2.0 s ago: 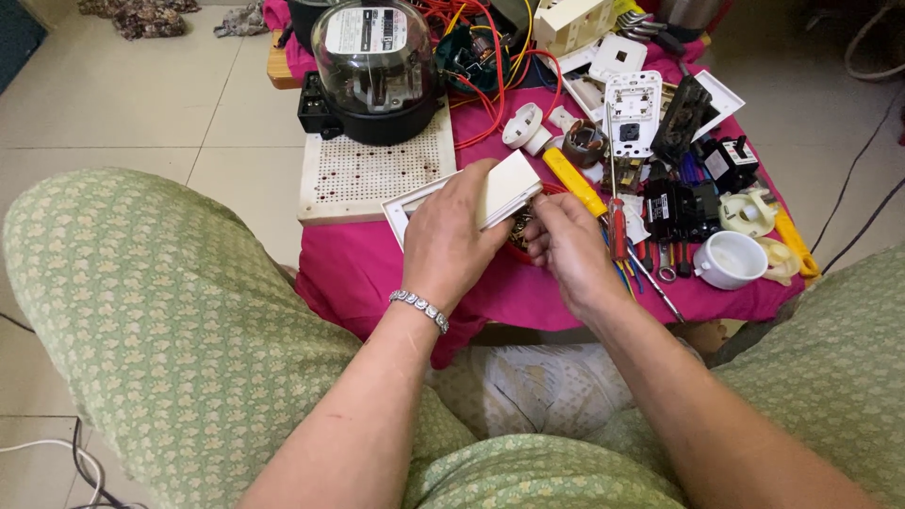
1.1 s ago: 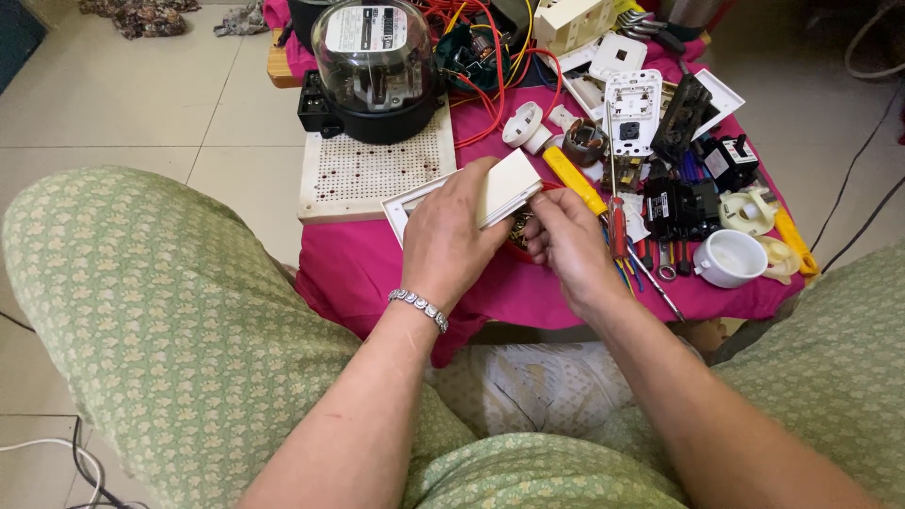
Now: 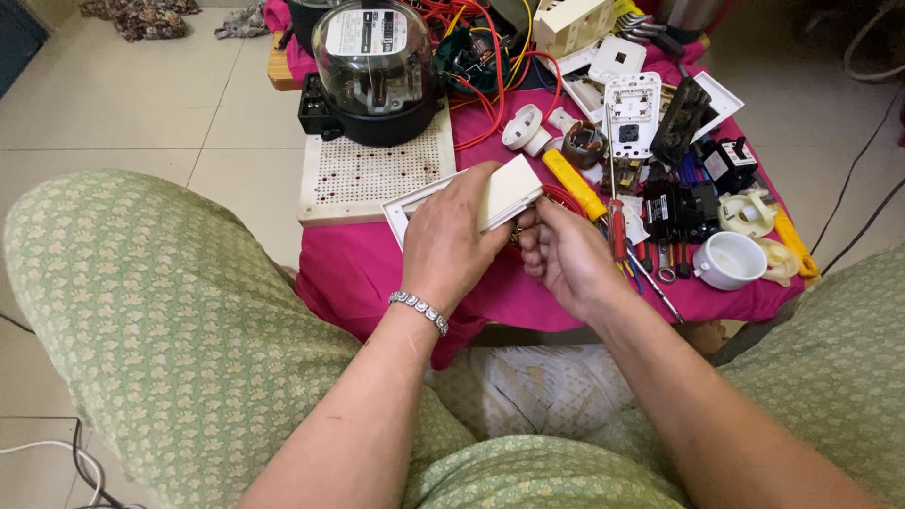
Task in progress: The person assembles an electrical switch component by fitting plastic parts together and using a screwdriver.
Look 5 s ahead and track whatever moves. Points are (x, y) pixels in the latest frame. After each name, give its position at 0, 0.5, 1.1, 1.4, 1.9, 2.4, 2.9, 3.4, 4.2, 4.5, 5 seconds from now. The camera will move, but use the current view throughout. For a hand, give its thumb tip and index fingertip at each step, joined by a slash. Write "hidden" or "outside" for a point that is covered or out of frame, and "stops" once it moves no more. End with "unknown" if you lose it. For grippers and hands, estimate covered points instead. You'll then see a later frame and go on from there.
white switch box with faceplate: (503, 194) (439, 175) (476, 172) (527, 173) (518, 253) (510, 229) (510, 228) (509, 229) (466, 231) stops
left hand: (501, 230)/(497, 169) (431, 157)/(409, 168) (471, 160)/(437, 168) (487, 170)/(457, 184) (529, 249)/(512, 201) (522, 221)/(496, 191) (524, 212)/(497, 191) (525, 214)/(497, 193) (497, 224)/(454, 197) (497, 228)/(453, 199) (500, 223)/(461, 197)
right hand: (545, 198)/(523, 218) (499, 206)/(500, 215) (529, 192)/(528, 192) (581, 170)/(573, 174) (545, 205)/(534, 194) (524, 213)/(523, 189) (525, 211)/(525, 185) (524, 211)/(522, 185) (572, 241)/(565, 234) (566, 244)/(548, 246) (585, 238)/(571, 233)

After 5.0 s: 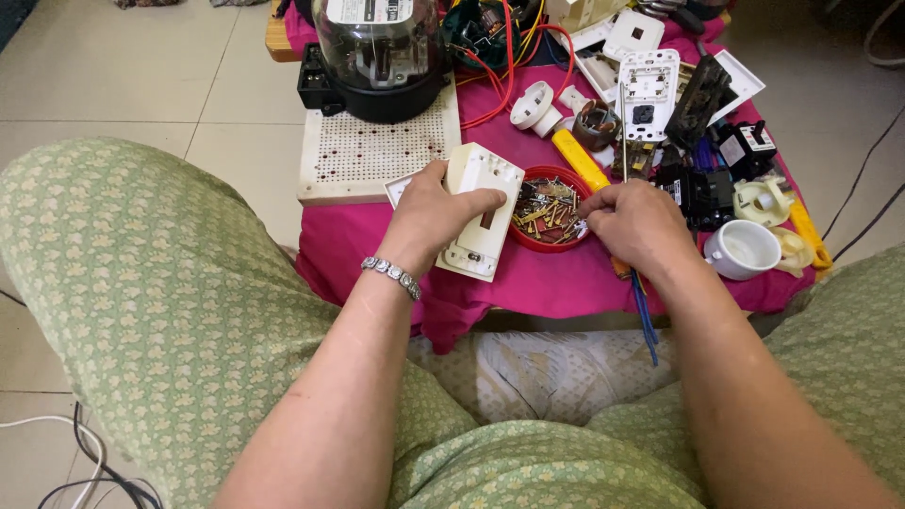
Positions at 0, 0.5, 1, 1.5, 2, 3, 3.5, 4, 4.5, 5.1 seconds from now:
right hand: (595, 222)/(581, 216) (591, 225)/(567, 215) (597, 217)/(581, 212) (601, 215)/(585, 204) (580, 212)/(572, 204) (576, 219)/(577, 210) (594, 208)/(564, 202) (620, 212)/(588, 218) (619, 210)/(582, 208) (621, 207)/(587, 199)

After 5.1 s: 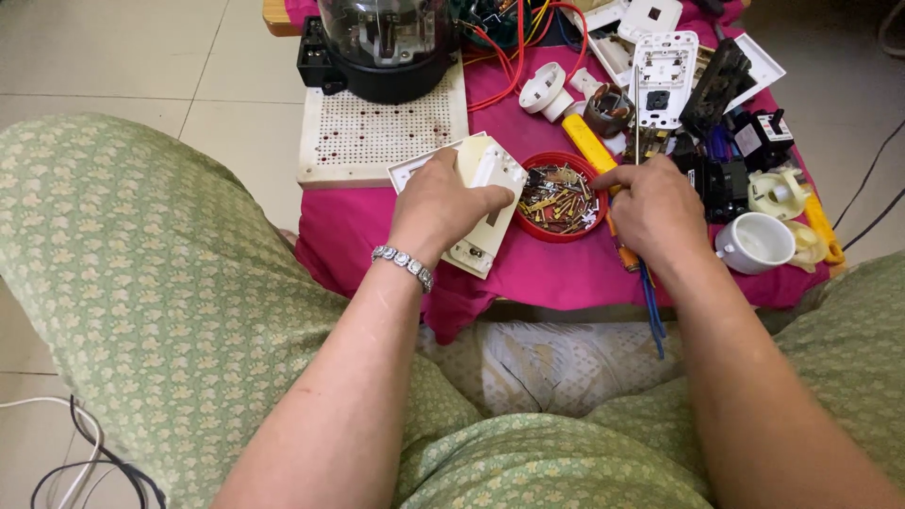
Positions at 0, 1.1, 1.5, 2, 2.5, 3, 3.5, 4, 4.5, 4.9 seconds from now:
right hand: (630, 198)/(595, 188) (622, 197)/(591, 181) (619, 194)/(588, 185) (622, 189)/(597, 182) (596, 174)/(583, 176) (605, 179)/(594, 173) (593, 185)/(603, 181) (600, 179)/(588, 178) (592, 175)/(582, 174) (589, 178)/(585, 178)

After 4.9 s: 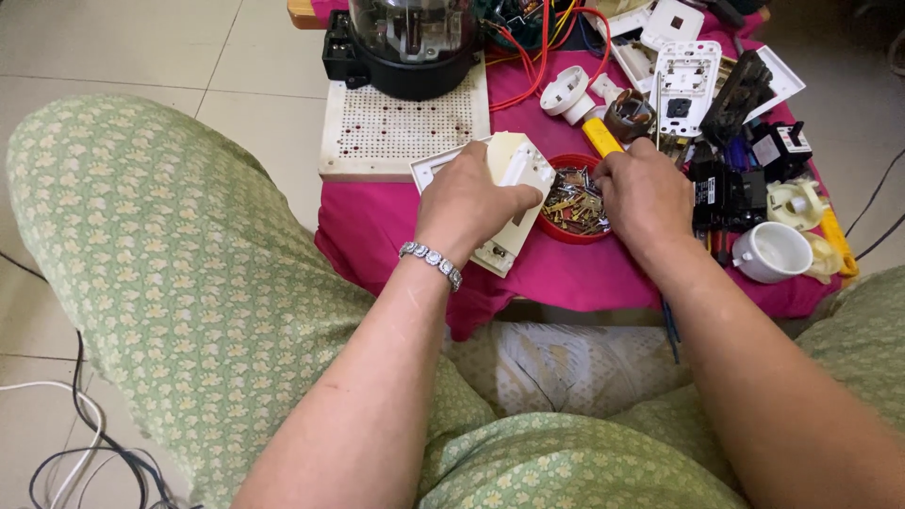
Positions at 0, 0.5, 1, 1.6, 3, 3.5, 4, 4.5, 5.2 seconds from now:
white switch box with faceplate: (509, 204) (510, 204) (530, 196) (547, 197) (556, 178) (557, 197) (557, 197) (558, 198) (555, 204)
small metal screw: hidden (615, 140) (600, 139) (575, 156) (580, 155) (580, 161) (578, 162) stops
left hand: (532, 201)/(490, 166) (539, 200)/(493, 166) (565, 190)/(526, 160) (583, 195)/(546, 156) (584, 194)/(544, 132) (590, 201)/(547, 136) (589, 200)/(546, 136) (590, 196)/(544, 137) (592, 193)/(544, 147)
right hand: (605, 183)/(601, 183) (620, 142)/(614, 121) (600, 152)/(611, 136) (581, 168)/(584, 152) (585, 156)/(631, 139) (584, 158)/(597, 141) (579, 161)/(596, 143) (576, 161)/(595, 144) (576, 164)/(594, 153)

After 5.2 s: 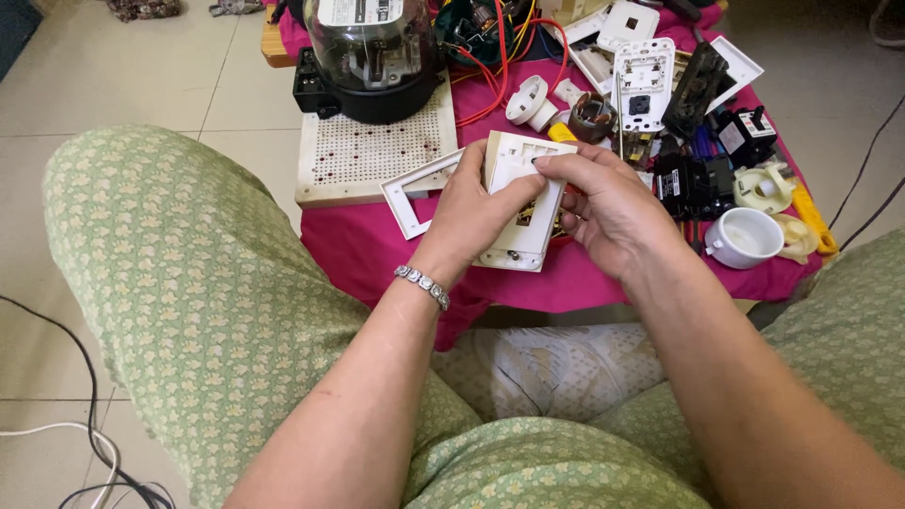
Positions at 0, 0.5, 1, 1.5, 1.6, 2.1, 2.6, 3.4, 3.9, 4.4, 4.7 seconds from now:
white switch box with faceplate: (523, 201) (515, 194) (478, 173) (465, 166) (465, 166) (462, 168) (450, 152) (404, 159) (401, 159) (403, 160) (402, 152)
long red-handled screwdriver: (621, 127) (621, 127) (621, 127) (621, 127) (621, 127) (617, 161) (633, 160) (551, 167) (534, 187) stops
small metal screw: (534, 161) (518, 147) (470, 125) (451, 122) (451, 122) (452, 124) (447, 108) (403, 116) (413, 124) (417, 125) (421, 124)
left hand: (552, 186)/(509, 148) (536, 163)/(500, 148) (487, 138)/(456, 138) (461, 128)/(438, 138) (460, 129)/(438, 138) (471, 134)/(441, 137) (468, 126)/(427, 108) (428, 130)/(391, 124) (421, 147)/(381, 120) (420, 150)/(386, 119) (421, 147)/(386, 111)
right hand: (536, 161)/(558, 149) (549, 149)/(560, 140) (569, 166)/(574, 158) (500, 216)/(514, 183) (500, 217)/(512, 184) (607, 182)/(626, 173) (633, 178)/(645, 177) (558, 199)/(558, 182) (559, 222)/(549, 194) (560, 223)/(547, 195) (572, 217)/(551, 195)

